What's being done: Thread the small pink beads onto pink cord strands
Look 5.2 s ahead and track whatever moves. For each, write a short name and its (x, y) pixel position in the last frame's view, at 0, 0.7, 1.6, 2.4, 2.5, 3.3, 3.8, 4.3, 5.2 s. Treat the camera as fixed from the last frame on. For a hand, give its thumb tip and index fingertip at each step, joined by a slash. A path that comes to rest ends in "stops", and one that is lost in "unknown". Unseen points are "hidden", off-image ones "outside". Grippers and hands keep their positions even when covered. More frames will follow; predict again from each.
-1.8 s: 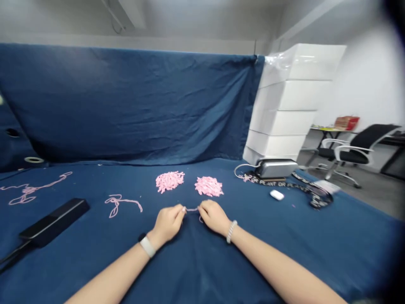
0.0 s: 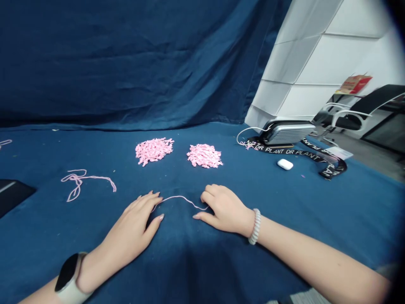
short pink cord: (182, 198) (184, 192) (162, 178) (209, 213) (209, 213) (166, 186) (174, 188) (183, 202) (185, 232)
left hand: (160, 218)/(162, 199) (153, 203)/(153, 196) (147, 189)/(155, 175) (157, 186)/(157, 170) (158, 186)/(157, 172) (138, 185)/(140, 183) (136, 175)/(140, 181) (144, 172)/(149, 174) (166, 188)/(170, 181)
right hand: (196, 217)/(205, 204) (205, 203)/(206, 206) (194, 170)/(197, 170) (233, 206)/(212, 190) (237, 202)/(216, 188) (207, 177)/(201, 171) (209, 180)/(206, 178) (211, 170)/(213, 185) (205, 180)/(197, 180)

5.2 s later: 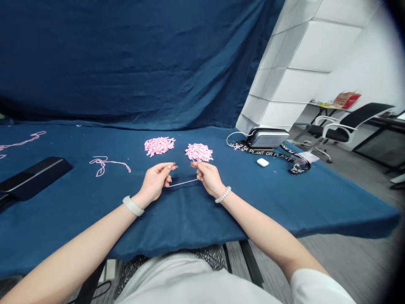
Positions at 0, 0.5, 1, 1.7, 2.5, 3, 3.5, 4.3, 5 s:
short pink cord: (184, 182) (186, 179) (189, 172) (184, 186) (184, 184) (182, 185) (180, 185) stops
left hand: (173, 166)/(175, 164) (178, 169)/(180, 168) (186, 170)/(187, 166) (182, 172)/(181, 169) (183, 173)/(182, 172) (183, 172)/(180, 172) (184, 173)/(182, 173) (184, 174)/(185, 172) (183, 173)/(183, 176)
right hand: (197, 163)/(193, 164) (198, 163)/(199, 152) (197, 159)/(197, 162) (185, 169)/(188, 174) (184, 170)/(185, 174) (183, 172)/(184, 176) (186, 170)/(186, 176) (183, 173)/(185, 178) (182, 174)/(182, 179)

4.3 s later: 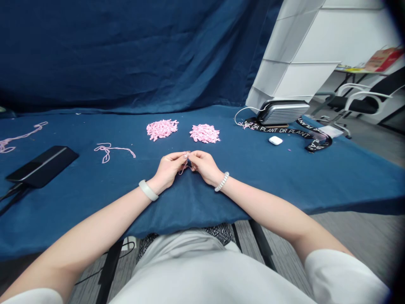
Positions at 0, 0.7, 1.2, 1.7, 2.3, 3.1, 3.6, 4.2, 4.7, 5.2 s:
short pink cord: (184, 167) (184, 168) (183, 170) (182, 169) (182, 169) (191, 164) (204, 182) (194, 194) (192, 181) (192, 181)
left hand: (188, 156)/(190, 154) (187, 155)/(188, 158) (186, 154)/(184, 158) (185, 153)/(183, 158) (186, 154)/(184, 158) (193, 162)/(189, 166) (206, 180)/(202, 181) (203, 184)/(199, 188) (196, 173)/(194, 174) (196, 174)/(194, 176)

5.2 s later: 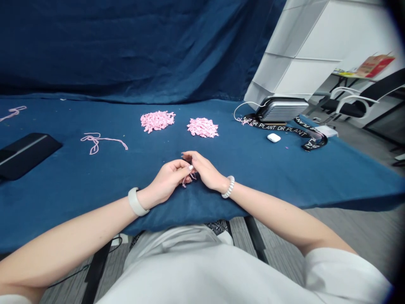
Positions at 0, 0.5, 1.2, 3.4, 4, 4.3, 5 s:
short pink cord: (189, 177) (189, 176) (187, 175) (188, 177) (186, 176) (186, 174) (183, 169)
left hand: (194, 168)/(191, 171) (193, 168)/(190, 172) (191, 167)/(188, 172) (193, 173)/(191, 180) (193, 167)/(191, 174) (190, 164)/(189, 170) (186, 160)/(185, 166)
right hand: (191, 156)/(182, 156) (192, 157)/(182, 158) (265, 201)/(257, 193) unknown

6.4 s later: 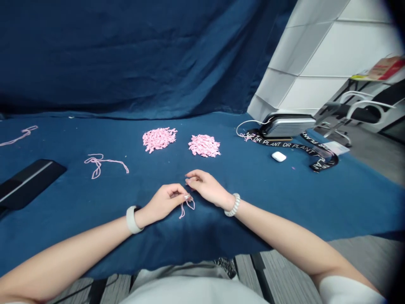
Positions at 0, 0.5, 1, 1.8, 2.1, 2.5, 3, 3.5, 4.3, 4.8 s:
short pink cord: (187, 204) (182, 201) (178, 200) (178, 194) (175, 193) (177, 203) (179, 206) (167, 221) (170, 217) (170, 216)
left hand: (189, 197)/(188, 200) (186, 190)/(184, 192) (181, 184)/(180, 185) (176, 184)/(176, 186) (170, 179)/(169, 182) (177, 186)/(174, 191) (181, 185)/(179, 193) (185, 192)/(182, 199) (190, 196)/(186, 200) (189, 196)/(185, 200)
right hand: (188, 181)/(186, 178) (184, 185)/(181, 182) (182, 189)/(180, 176) (179, 205)/(176, 192) (177, 214)/(174, 210) (180, 207)/(180, 208) (183, 200)/(188, 204) (186, 192)/(182, 190) (187, 187)/(190, 195) (190, 183)/(185, 183)

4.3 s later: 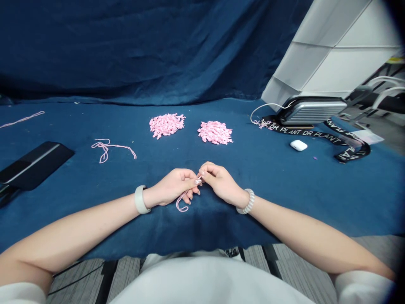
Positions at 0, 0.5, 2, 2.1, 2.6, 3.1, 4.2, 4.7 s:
short pink cord: (181, 203) (181, 202) (187, 183) (187, 183) (186, 181) (196, 189) stops
left hand: (203, 182)/(197, 186) (201, 181)/(197, 186) (191, 167)/(191, 170) (191, 167)/(191, 170) (188, 168)/(189, 170) (195, 175)/(195, 180) (198, 178)/(197, 184) (198, 177)/(195, 181)
right hand: (199, 172)/(202, 181) (203, 168)/(197, 168) (181, 204)/(181, 195) (182, 203)/(184, 201) (194, 186)/(194, 190) (198, 179)/(194, 176) (197, 179)/(195, 175) (201, 174)/(199, 169)

